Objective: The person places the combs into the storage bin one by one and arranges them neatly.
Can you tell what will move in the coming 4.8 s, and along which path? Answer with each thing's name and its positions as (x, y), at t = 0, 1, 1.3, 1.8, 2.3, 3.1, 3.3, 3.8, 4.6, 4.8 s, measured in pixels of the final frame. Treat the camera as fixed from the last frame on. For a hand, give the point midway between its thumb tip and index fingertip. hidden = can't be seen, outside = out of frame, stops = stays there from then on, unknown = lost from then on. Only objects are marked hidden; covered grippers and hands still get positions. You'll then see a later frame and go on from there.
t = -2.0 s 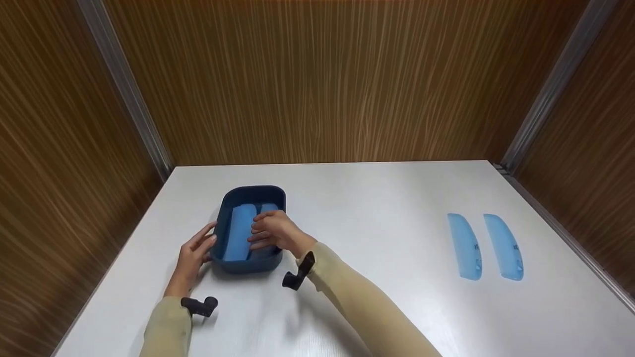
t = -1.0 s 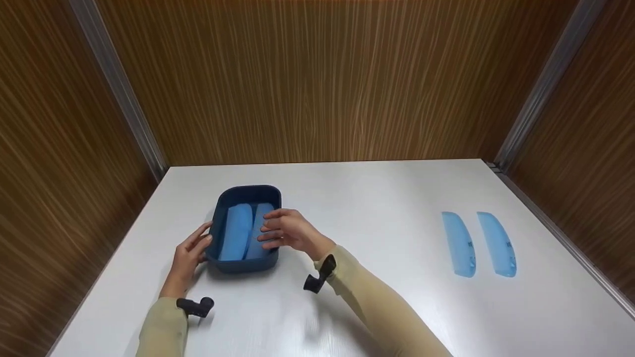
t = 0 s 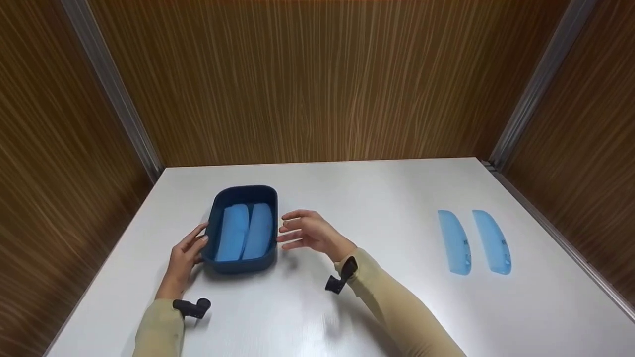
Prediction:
right hand: (288, 220) (318, 217) (329, 216) (346, 215) (363, 217) (387, 220) (396, 220) (422, 217) (465, 221) (473, 220)

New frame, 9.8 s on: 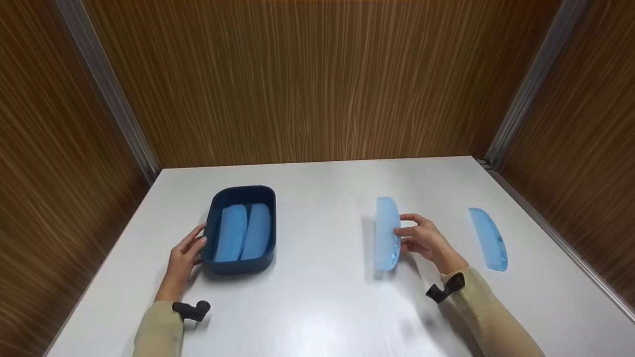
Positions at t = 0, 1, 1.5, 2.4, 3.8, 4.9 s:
light blue plastic comb: (387, 233) (354, 227) (341, 226) (313, 222) (273, 221) (260, 228)
right hand: (401, 222) (368, 216) (356, 213) (329, 209) (288, 206) (279, 210)

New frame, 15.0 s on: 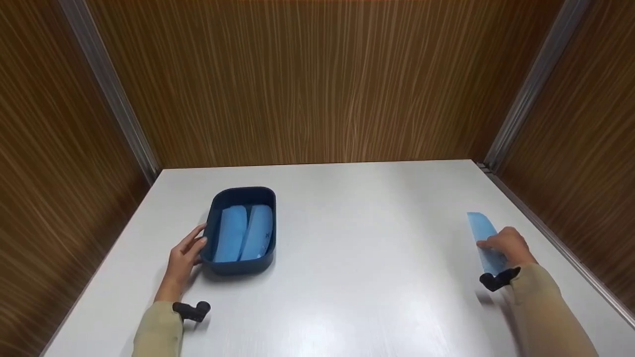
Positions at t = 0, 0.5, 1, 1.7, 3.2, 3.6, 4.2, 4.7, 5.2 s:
light blue plastic comb: (488, 244) (485, 247) (481, 246) hidden (436, 233) (425, 230) (411, 229) (395, 228) (382, 228)

